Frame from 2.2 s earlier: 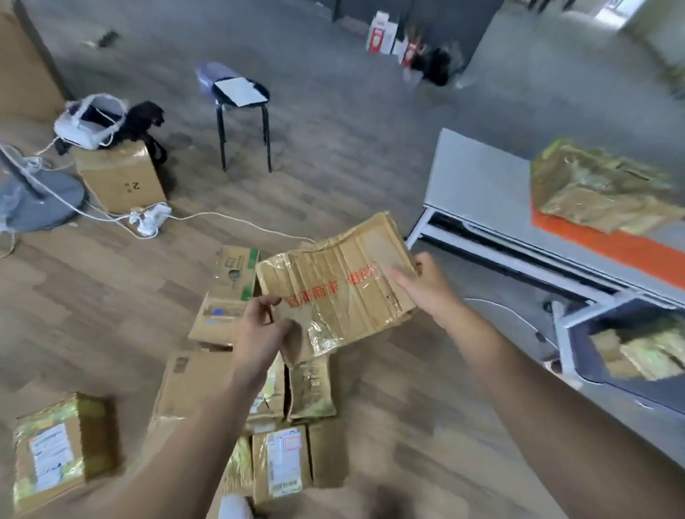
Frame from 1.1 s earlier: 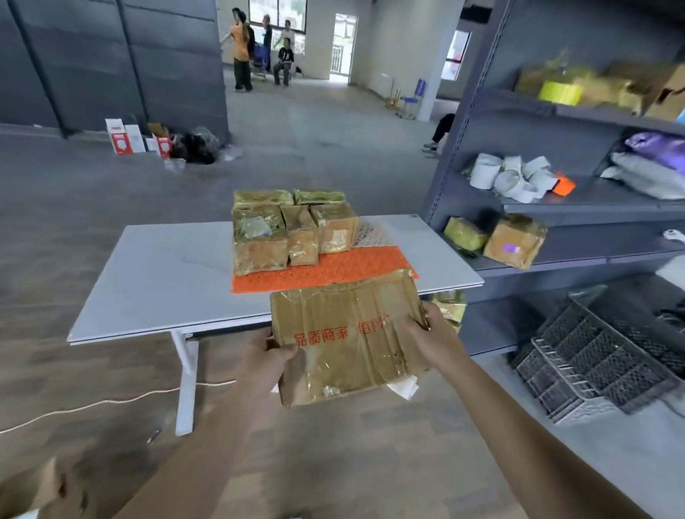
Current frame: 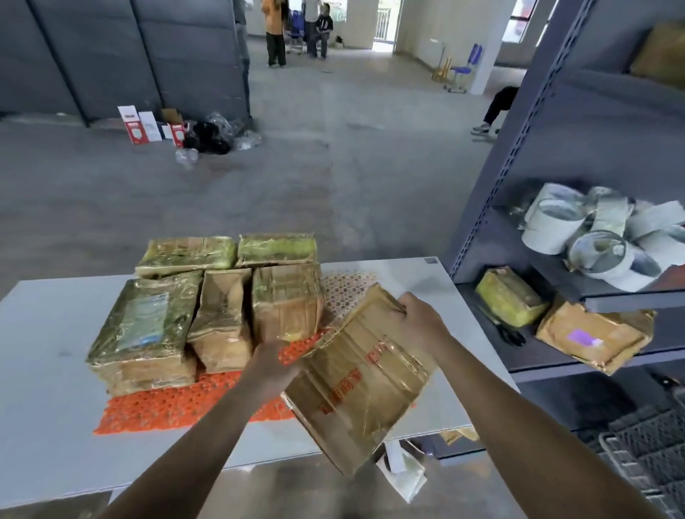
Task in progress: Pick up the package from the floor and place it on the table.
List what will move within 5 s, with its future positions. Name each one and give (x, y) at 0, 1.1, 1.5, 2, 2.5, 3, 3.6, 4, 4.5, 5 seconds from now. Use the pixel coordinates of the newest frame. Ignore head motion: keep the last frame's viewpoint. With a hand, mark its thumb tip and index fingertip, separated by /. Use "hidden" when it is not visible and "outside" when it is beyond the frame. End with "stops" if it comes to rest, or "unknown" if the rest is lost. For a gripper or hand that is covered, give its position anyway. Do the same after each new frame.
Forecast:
cardboard box with red lettering: (359, 377) (363, 278) (361, 286) (357, 283) (358, 281) (360, 289) stops
left hand: (304, 363)/(291, 342) (329, 277)/(321, 255) (336, 306)/(325, 278) (340, 308)/(325, 278) (339, 311)/(326, 278) (336, 318)/(320, 281) (338, 475)/(297, 422) outside unknown
right hand: (393, 311)/(400, 314) (390, 255)/(392, 263) (388, 270)/(389, 264) (396, 263)/(396, 267) (386, 274)/(391, 263) (377, 285)/(379, 270) (359, 393)/(352, 357) outside unknown

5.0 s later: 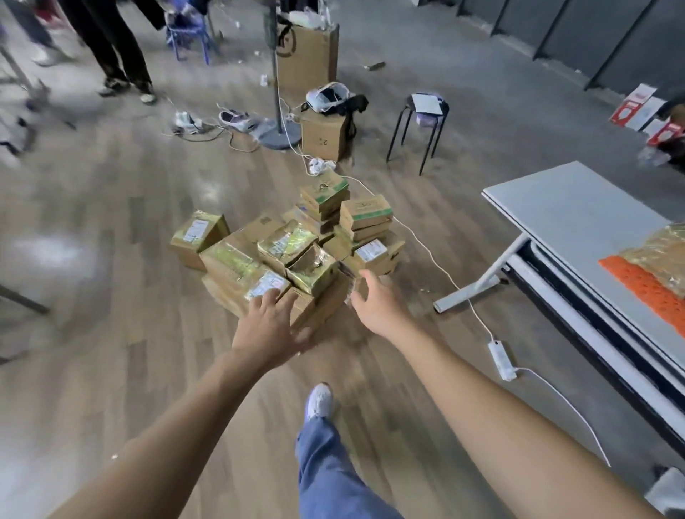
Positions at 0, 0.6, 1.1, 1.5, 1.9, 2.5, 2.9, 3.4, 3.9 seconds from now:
box with yellow tape and split white label: (287, 243) (287, 243) (287, 243) (289, 243) (290, 204) (462, 206) (604, 262) outside outside
left hand: (312, 326)/(295, 288) (254, 241)/(245, 228) (259, 232)/(259, 227) (269, 238)/(269, 240) (267, 203)/(270, 204) (429, 195)/(427, 198) (564, 242)/(564, 242) outside outside
right hand: (354, 289)/(360, 270) (295, 234)/(301, 227) (287, 237)/(294, 237) (291, 244)/(299, 245) (296, 206)/(308, 203) (482, 207)/(484, 223) (649, 278)/(639, 291) outside outside

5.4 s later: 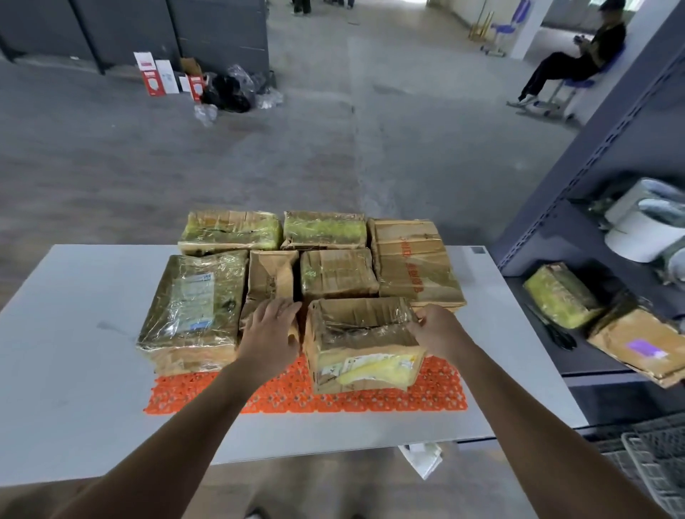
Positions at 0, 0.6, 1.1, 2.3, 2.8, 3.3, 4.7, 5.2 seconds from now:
box with yellow tape and split white label: (362, 342) (347, 339) (348, 339) (426, 358) (434, 361) (430, 341) (427, 352) (421, 351)
left hand: (291, 334)/(298, 299) (282, 334)/(286, 298) (288, 330)/(293, 310) (401, 345)/(383, 319) (413, 325)/(393, 321) (404, 312)/(377, 311) (394, 370)/(386, 338) (379, 348)/(372, 323)
right hand: (409, 323)/(414, 331) (387, 319)/(397, 324) (389, 318)/(403, 315) (469, 318)/(474, 310) (469, 332)/(481, 329) (477, 305)/(478, 306) (471, 349)/(477, 331) (454, 329)/(455, 315)

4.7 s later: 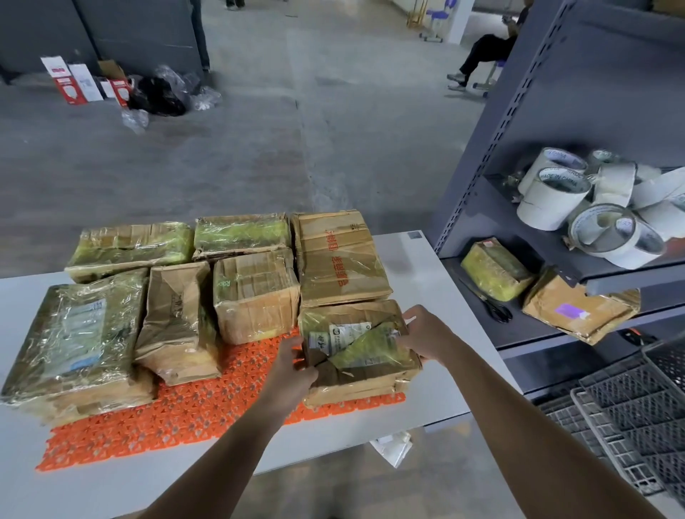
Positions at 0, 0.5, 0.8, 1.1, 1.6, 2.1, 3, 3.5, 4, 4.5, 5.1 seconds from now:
left hand: (315, 375)/(307, 342) (295, 356)/(289, 329) (256, 357)/(254, 331) (235, 385)/(239, 357) outside unknown
right hand: (397, 340)/(404, 320) (376, 322)/(379, 306) (341, 331)/(344, 313) (304, 377)/(310, 350) outside/(200, 493) outside unknown

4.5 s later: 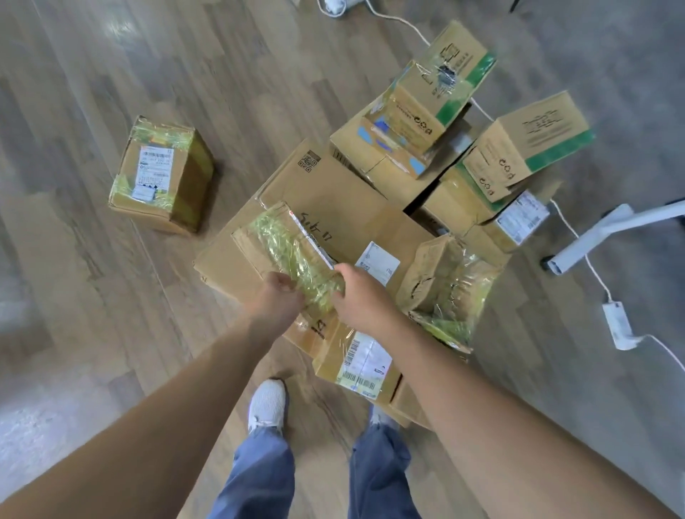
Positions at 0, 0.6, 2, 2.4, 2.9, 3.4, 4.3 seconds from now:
crumpled tape-covered brown box: (449, 289) (459, 273) outside outside outside outside outside
left hand: (298, 290)/(291, 276) (443, 288)/(424, 278) outside outside outside outside outside
right hand: (335, 286)/(336, 263) (463, 304)/(453, 281) unknown

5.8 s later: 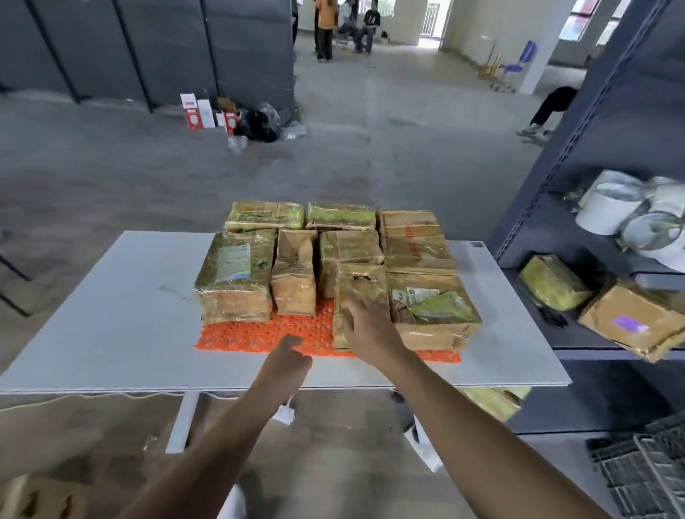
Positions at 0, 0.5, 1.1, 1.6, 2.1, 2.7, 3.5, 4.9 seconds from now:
small plain cardboard box: hidden hidden hidden outside outside outside outside (295, 292)
left hand: (303, 361)/(306, 344) (204, 460)/(204, 444) unknown
right hand: (344, 315)/(345, 307) (258, 399)/(255, 376) outside unknown

